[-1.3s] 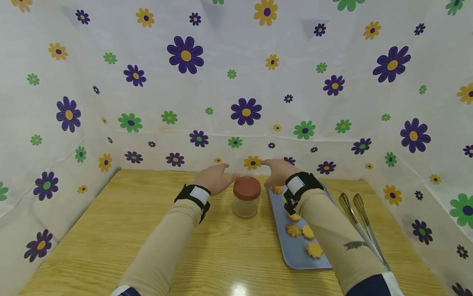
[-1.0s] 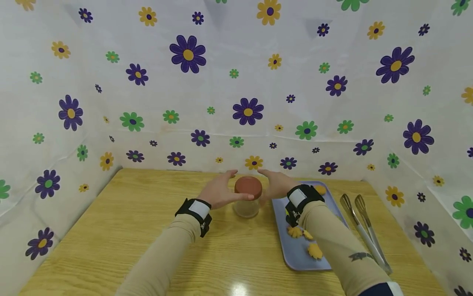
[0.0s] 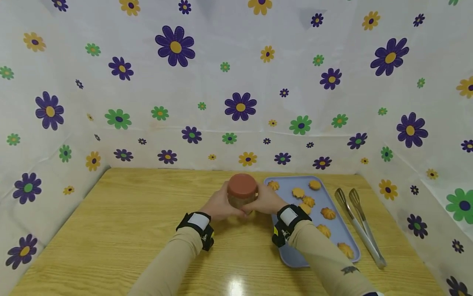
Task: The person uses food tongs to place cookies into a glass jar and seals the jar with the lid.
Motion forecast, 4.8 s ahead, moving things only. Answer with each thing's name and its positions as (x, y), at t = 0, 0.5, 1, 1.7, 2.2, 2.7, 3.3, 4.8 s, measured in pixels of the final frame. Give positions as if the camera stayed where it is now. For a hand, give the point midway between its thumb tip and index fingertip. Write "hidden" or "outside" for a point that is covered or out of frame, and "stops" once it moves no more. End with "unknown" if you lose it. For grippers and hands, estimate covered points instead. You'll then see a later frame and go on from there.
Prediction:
clear glass jar: (241, 201) (241, 216) (239, 248) (234, 263) (233, 266) stops
reddish-brown jar lid: (242, 185) (241, 201) (239, 232) (238, 254) stops
left hand: (235, 194) (237, 206) (237, 237) (242, 250) (239, 253) (240, 257) stops
right hand: (233, 193) (233, 205) (230, 236) (222, 251) (223, 256) (222, 256) (223, 260) (221, 253)

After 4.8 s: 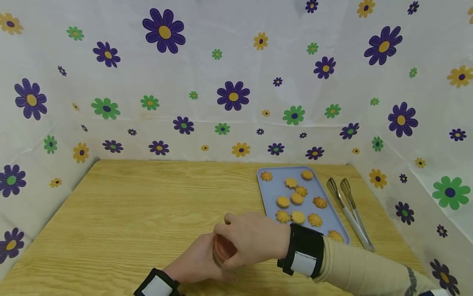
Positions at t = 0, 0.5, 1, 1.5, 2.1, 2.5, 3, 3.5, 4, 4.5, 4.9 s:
reddish-brown jar lid: (228, 247) (235, 239) (275, 268) (274, 276) stops
metal food tongs: (351, 211) (351, 211) (351, 211) (351, 211) (351, 211) (351, 211) (351, 211) (353, 210) (354, 190) (319, 171) (295, 178)
right hand: (214, 244) (217, 241) (262, 265) (254, 266) (257, 256) (322, 179) (338, 210) (338, 214) (342, 194) (306, 173) (286, 178)

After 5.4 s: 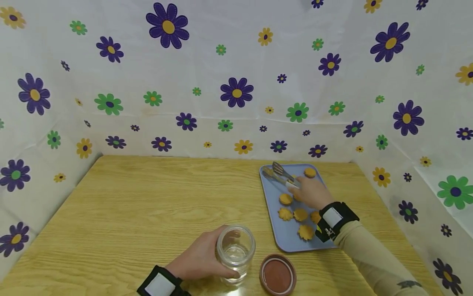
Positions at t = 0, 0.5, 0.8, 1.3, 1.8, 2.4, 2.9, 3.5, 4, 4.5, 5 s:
metal food tongs: (291, 181) (294, 181) (301, 176) (305, 186) (287, 237) (282, 247) (282, 249) (330, 179) (333, 182) (327, 196) (323, 196)
ridged golden cookie: (268, 173) (270, 170) (273, 158) (257, 160) (238, 221) (236, 237) (239, 244) (241, 251) stops
right hand: (282, 181) (285, 180) (289, 178) (300, 190) (284, 236) (275, 247) (275, 248) (325, 186) (325, 187) (318, 200) (318, 201)

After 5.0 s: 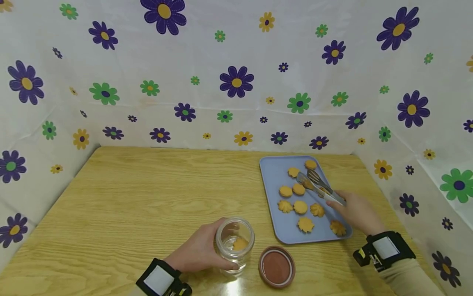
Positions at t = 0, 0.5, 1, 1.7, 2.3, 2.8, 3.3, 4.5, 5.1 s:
metal food tongs: (324, 190) (332, 178) (320, 168) (293, 207) (284, 236) (283, 238) (292, 223) (327, 167) (327, 172)
ridged golden cookie: (306, 182) (308, 163) (288, 142) (244, 189) (239, 229) (235, 243) stops
right hand: (318, 194) (324, 181) (316, 173) (291, 209) (280, 233) (279, 235) (289, 220) (319, 171) (318, 177)

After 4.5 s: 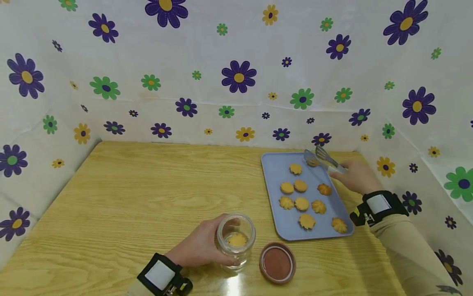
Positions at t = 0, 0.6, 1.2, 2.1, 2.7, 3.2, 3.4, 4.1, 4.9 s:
metal food tongs: (330, 164) (329, 169) (324, 160) (291, 206) (282, 231) (281, 232) (280, 232) (293, 213) (329, 192)
round golden cookie: (313, 162) (317, 162) (304, 147) (242, 191) (235, 225) (235, 225) (234, 233) (233, 229) (233, 229)
right hand: (322, 168) (320, 174) (314, 163) (290, 205) (278, 229) (276, 230) (275, 229) (289, 210) (323, 193)

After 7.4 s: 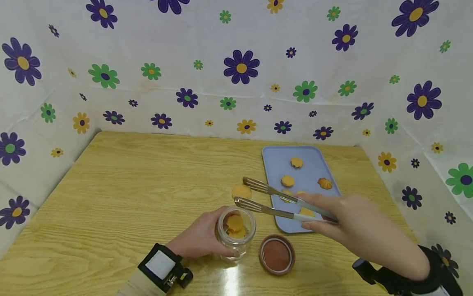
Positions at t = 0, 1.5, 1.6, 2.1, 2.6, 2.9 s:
metal food tongs: (291, 206) (289, 215) (296, 205) (325, 174) (323, 183) (317, 188)
round golden cookie: (242, 193) (232, 223) stops
right hand: (287, 206) (285, 211) (293, 202) (319, 177) (316, 186) (310, 191)

